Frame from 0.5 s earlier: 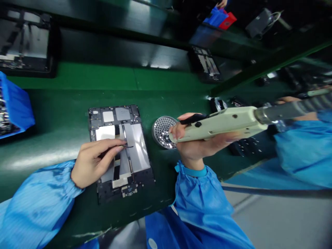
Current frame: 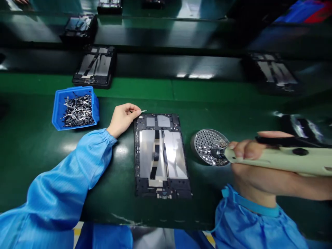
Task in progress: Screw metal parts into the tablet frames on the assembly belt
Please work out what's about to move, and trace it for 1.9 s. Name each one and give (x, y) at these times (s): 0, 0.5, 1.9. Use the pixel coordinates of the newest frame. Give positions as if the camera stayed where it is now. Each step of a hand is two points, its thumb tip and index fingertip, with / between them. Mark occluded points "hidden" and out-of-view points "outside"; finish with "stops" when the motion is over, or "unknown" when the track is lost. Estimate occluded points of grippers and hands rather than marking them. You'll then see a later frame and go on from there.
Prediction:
cream electric screwdriver: (285, 153) (273, 159) (149, 71)
left hand: (141, 111)/(139, 111) (139, 115)/(138, 115) (137, 116)/(137, 118)

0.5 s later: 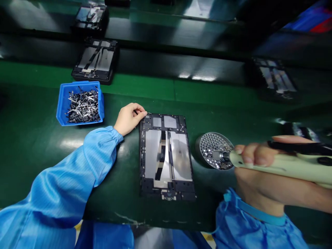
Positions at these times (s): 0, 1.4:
cream electric screwdriver: (288, 166) (168, 68)
right hand: outside/(274, 141) (183, 58)/(145, 80)

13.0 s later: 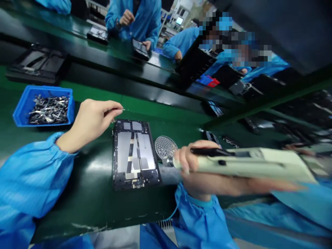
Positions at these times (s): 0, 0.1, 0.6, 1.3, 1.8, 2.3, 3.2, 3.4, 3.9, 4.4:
cream electric screwdriver: (239, 163) (226, 146) (193, 127) (207, 130) (200, 130) (180, 113) (134, 93) (132, 94) (132, 93) (127, 90)
small thin metal strip: (125, 110) (127, 111) (124, 110) (122, 119) (119, 120) (118, 120) (119, 120) (118, 121) (119, 119) (117, 118)
left hand: (121, 110)/(120, 110) (125, 111)/(125, 112) (125, 108)/(119, 107) (121, 117)/(119, 120) (116, 119)/(116, 121) (115, 121)/(118, 120) stops
right hand: (271, 169)/(195, 148) (261, 159)/(193, 140) (205, 128)/(176, 121) (222, 136)/(183, 124) (220, 138)/(173, 123) (202, 118)/(156, 109) (142, 85)/(120, 91) (139, 86)/(119, 92) (139, 86)/(119, 92) (132, 83)/(114, 94)

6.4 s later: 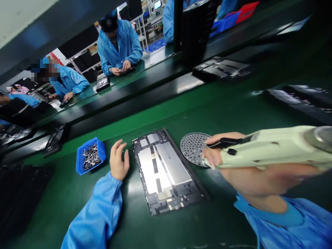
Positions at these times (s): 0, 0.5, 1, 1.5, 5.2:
cream electric screwdriver: hidden hidden hidden (259, 146) (162, 136)
black tablet frame with silver battery: (164, 170) (162, 167) (157, 152) (132, 112) (66, 124)
small thin metal strip: (134, 157) (134, 157) (134, 157) (134, 157) (142, 154)
left hand: (128, 154)/(130, 147) (173, 208)/(162, 192) (160, 182)/(150, 179) (132, 124)/(129, 126) (141, 154)/(141, 159)

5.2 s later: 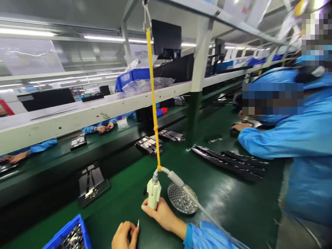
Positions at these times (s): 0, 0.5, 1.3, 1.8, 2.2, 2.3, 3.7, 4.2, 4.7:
cream electric screwdriver: (154, 192) (156, 195) (160, 197) (160, 195) (156, 197) (154, 196) hidden (204, 193) (192, 173)
black tablet frame with silver battery: (149, 145) (149, 145) (149, 145) (149, 145) (149, 145) (149, 145) hidden (138, 201) (162, 246)
small thin metal strip: (138, 223) (142, 227) (145, 231) (143, 227) (135, 225) (131, 223) hidden hidden hidden
left hand: (136, 224)/(134, 234) (136, 236)/(136, 233) (138, 238)/(139, 231) (135, 236)/(138, 232) (129, 229)/(133, 231) (126, 226)/(129, 230) unknown
right hand: (140, 206)/(143, 208) (143, 209)/(144, 209) (145, 210)/(146, 209) (145, 209)/(146, 208) stops

